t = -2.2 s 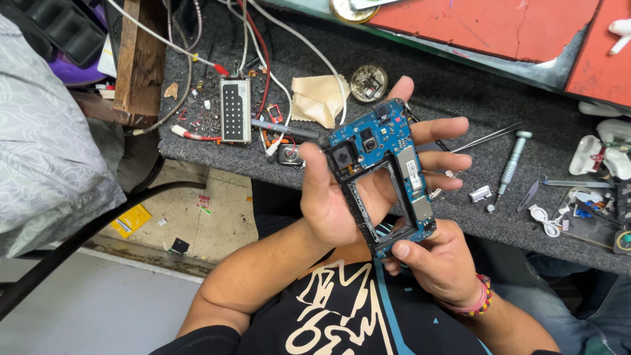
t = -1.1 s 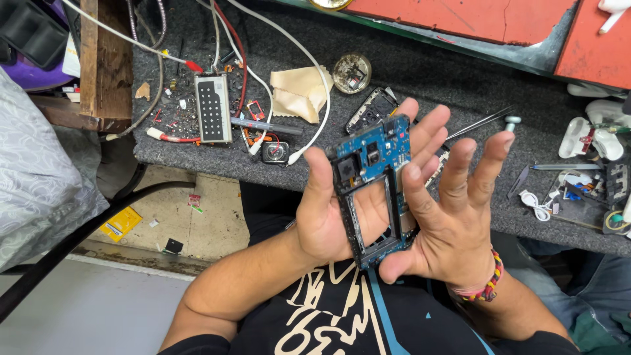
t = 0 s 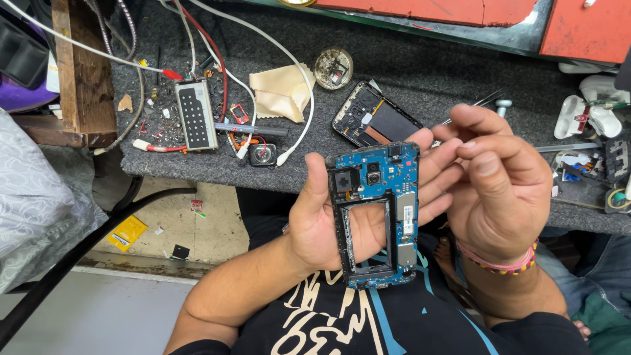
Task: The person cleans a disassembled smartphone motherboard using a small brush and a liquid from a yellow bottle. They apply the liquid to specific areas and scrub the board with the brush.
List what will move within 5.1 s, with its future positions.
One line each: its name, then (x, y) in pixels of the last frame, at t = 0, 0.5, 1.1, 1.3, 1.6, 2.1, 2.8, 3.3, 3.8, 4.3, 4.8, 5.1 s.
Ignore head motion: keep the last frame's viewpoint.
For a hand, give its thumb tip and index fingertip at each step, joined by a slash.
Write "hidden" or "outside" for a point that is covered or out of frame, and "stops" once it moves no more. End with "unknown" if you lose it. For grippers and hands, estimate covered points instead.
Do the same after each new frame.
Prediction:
phone frame with blue motherboard: (375, 215) (378, 221) (352, 176) (353, 177) (368, 189) (376, 205) (386, 218) (363, 164) (379, 172) (379, 167) (336, 142) (326, 141)
left hand: (303, 146)/(428, 131) (312, 147)/(438, 145) (269, 120)/(378, 84) (272, 122)/(381, 86) (308, 136)/(399, 106) (322, 139)/(419, 126) (335, 144)/(431, 150) (294, 98)/(373, 82) (369, 158)/(400, 131) (384, 188)/(404, 142) (372, 203)/(371, 124) (365, 185)/(360, 121)
right hand: (488, 159)/(467, 162) (500, 173)/(478, 173) (403, 211)/(403, 180) (401, 208)/(402, 180) (408, 192)/(422, 177) (428, 180)/(442, 170) (463, 173)/(447, 141) (436, 195)/(413, 197) (451, 204)/(422, 233) (452, 194)/(424, 228) (466, 164)/(463, 155) (464, 131)/(467, 104)

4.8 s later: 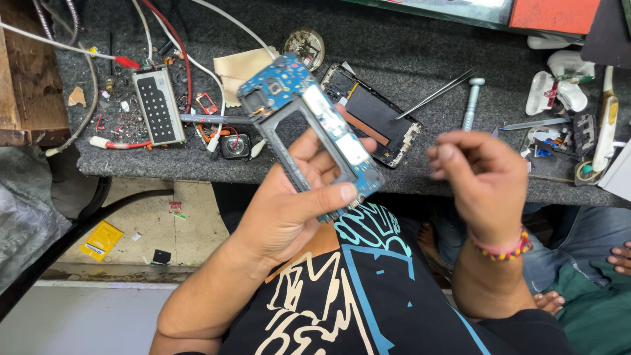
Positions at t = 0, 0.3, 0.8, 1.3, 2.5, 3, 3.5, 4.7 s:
phone frame with blue motherboard: (311, 132) (300, 131) (314, 136) (325, 142) (318, 133) (333, 137) (333, 137) (339, 140)
long metal tweezers: (435, 94) (435, 94) (521, 139) (491, 211) (474, 213) (450, 161) (485, 203) (472, 170)
left hand: (351, 194)/(346, 112) (342, 176)/(335, 109) (350, 177)/(355, 140) (358, 175)/(367, 143) (360, 174)/(362, 148) (362, 177)/(373, 156) (363, 174)/(370, 153) (364, 181)/(377, 162)
right hand: (444, 148)/(441, 139) (441, 115)/(443, 87) (505, 150)/(533, 119) (426, 210)/(489, 182) (405, 199)/(454, 181) (415, 190)/(433, 158) (421, 203)/(464, 179) (415, 197)/(433, 172)

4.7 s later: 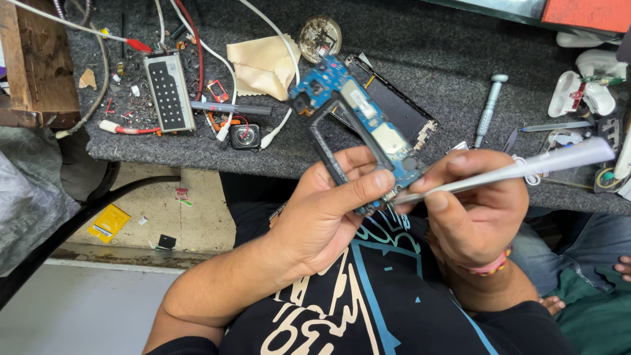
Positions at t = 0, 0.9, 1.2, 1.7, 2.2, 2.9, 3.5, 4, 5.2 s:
phone frame with blue motherboard: (355, 134) (370, 151) (337, 131) (340, 152) (358, 157) (347, 157) (338, 156) (351, 162) (346, 158)
long metal tweezers: (503, 174) (512, 210) (515, 192) (480, 261) (521, 210) (505, 222) (500, 230) (499, 194) (487, 255)
left hand: (379, 178)/(393, 158) (377, 164)/(391, 149) (383, 176)/(383, 146) (366, 202)/(371, 106) (355, 144)/(384, 128) (351, 158)/(372, 114) (360, 164)/(368, 130) (357, 161)/(383, 138) (356, 157)/(377, 133)
right hand: (432, 197)/(452, 172) (445, 203)/(492, 187) (447, 204)/(475, 195) (397, 188)/(450, 211) (548, 222)/(487, 212) (437, 208)/(481, 194) (422, 205)/(463, 199) (435, 198)/(467, 193) (410, 216)/(451, 219)

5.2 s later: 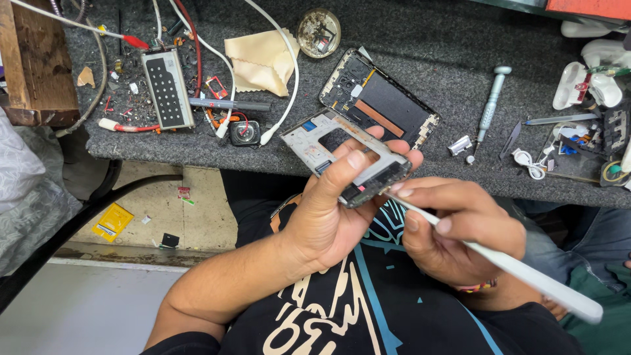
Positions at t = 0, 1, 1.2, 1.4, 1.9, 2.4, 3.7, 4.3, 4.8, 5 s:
phone frame with blue motherboard: (345, 156) (360, 158) (367, 164) (368, 164) (353, 159) (362, 159) (354, 159) (352, 158) (342, 155) (356, 142)
long metal tweezers: (488, 253) (523, 208) (525, 209) (527, 209) (496, 177) (512, 190) (502, 239) (510, 204) (462, 250) (529, 230)
left hand: (354, 155)/(377, 130) (351, 148)/(395, 140) (349, 149)/(404, 148) (362, 159)/(407, 148) (363, 164)/(391, 139) (358, 155)/(401, 145) (348, 141)/(382, 138) (343, 144)/(380, 144) (338, 152)/(378, 138) (341, 187)/(370, 134)
right hand: (410, 214)/(451, 217) (480, 218)/(502, 197) (489, 219)/(504, 197) (490, 220)/(503, 198) (479, 196)/(444, 194) (453, 214)/(479, 188) (417, 211)/(479, 197) (433, 203)/(475, 184) (388, 200)/(440, 220) (411, 192)/(458, 211)

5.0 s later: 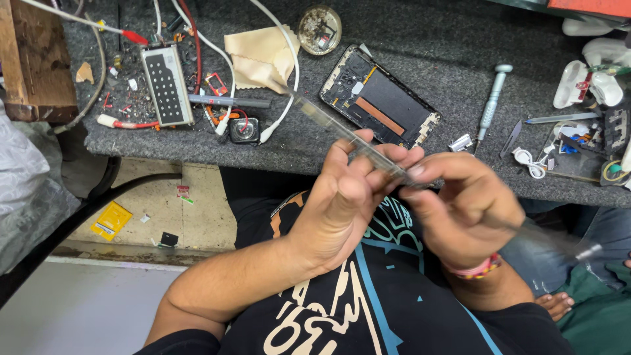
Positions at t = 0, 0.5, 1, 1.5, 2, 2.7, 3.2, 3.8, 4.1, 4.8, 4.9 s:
phone frame with blue motherboard: (355, 141) (358, 138) (358, 137) (367, 138) (370, 140) (355, 130) (353, 128) (364, 126) (377, 135) (360, 129) (358, 135)
long metal tweezers: (527, 229) (531, 144) (528, 141) (519, 138) (515, 133) (518, 138) (522, 139) (513, 142) (530, 166) (494, 217) (470, 205)
left hand: (341, 186)/(369, 133) (392, 182)/(388, 148) (391, 181)/(387, 149) (388, 176)/(387, 146) (391, 178)/(391, 147) (404, 196)/(391, 113) (404, 194)/(382, 104) (400, 189)/(385, 105) (393, 188)/(391, 116) (405, 192)/(380, 104) (408, 191)/(383, 104)
right hand: (410, 191)/(457, 210) (471, 165)/(483, 185) (456, 163)/(483, 181) (496, 149)/(478, 179) (459, 165)/(478, 180) (444, 169)/(472, 175) (437, 171)/(469, 172) (489, 164)/(474, 174) (555, 162)/(500, 192) (473, 188)/(490, 180) (432, 186)/(468, 192)

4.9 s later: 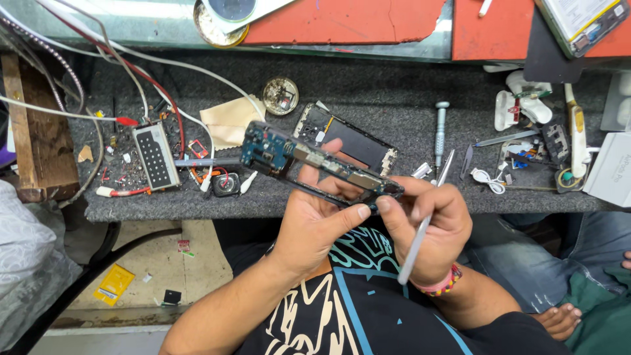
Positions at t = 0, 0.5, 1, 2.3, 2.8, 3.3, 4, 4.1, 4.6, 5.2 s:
phone frame with blue motherboard: (320, 170) (312, 180) (287, 181) (300, 153) (324, 167) (327, 177) stops
long metal tweezers: (427, 217) (439, 218) (435, 117) stops
yellow needle-tip squeeze bottle: hidden hidden hidden outside (577, 127) (519, 163) (538, 167) (536, 169) (537, 174) (546, 162)
left hand: (365, 211)/(338, 142) (334, 184)/(326, 140) (282, 177)/(310, 141) (339, 178)/(332, 155) (343, 192)/(346, 170) (344, 205)/(350, 180) (347, 210)/(354, 186) (348, 209)/(355, 185) (353, 214)/(358, 184) (355, 214)/(357, 185)
right hand: (389, 204)/(418, 206) (380, 224)/(412, 225) (441, 149)/(458, 123) outside (553, 137)/(618, 114) (509, 172)/(517, 174) (530, 173)/(530, 187) (533, 174)/(526, 189) (550, 183)/(533, 196) (541, 168)/(546, 182)

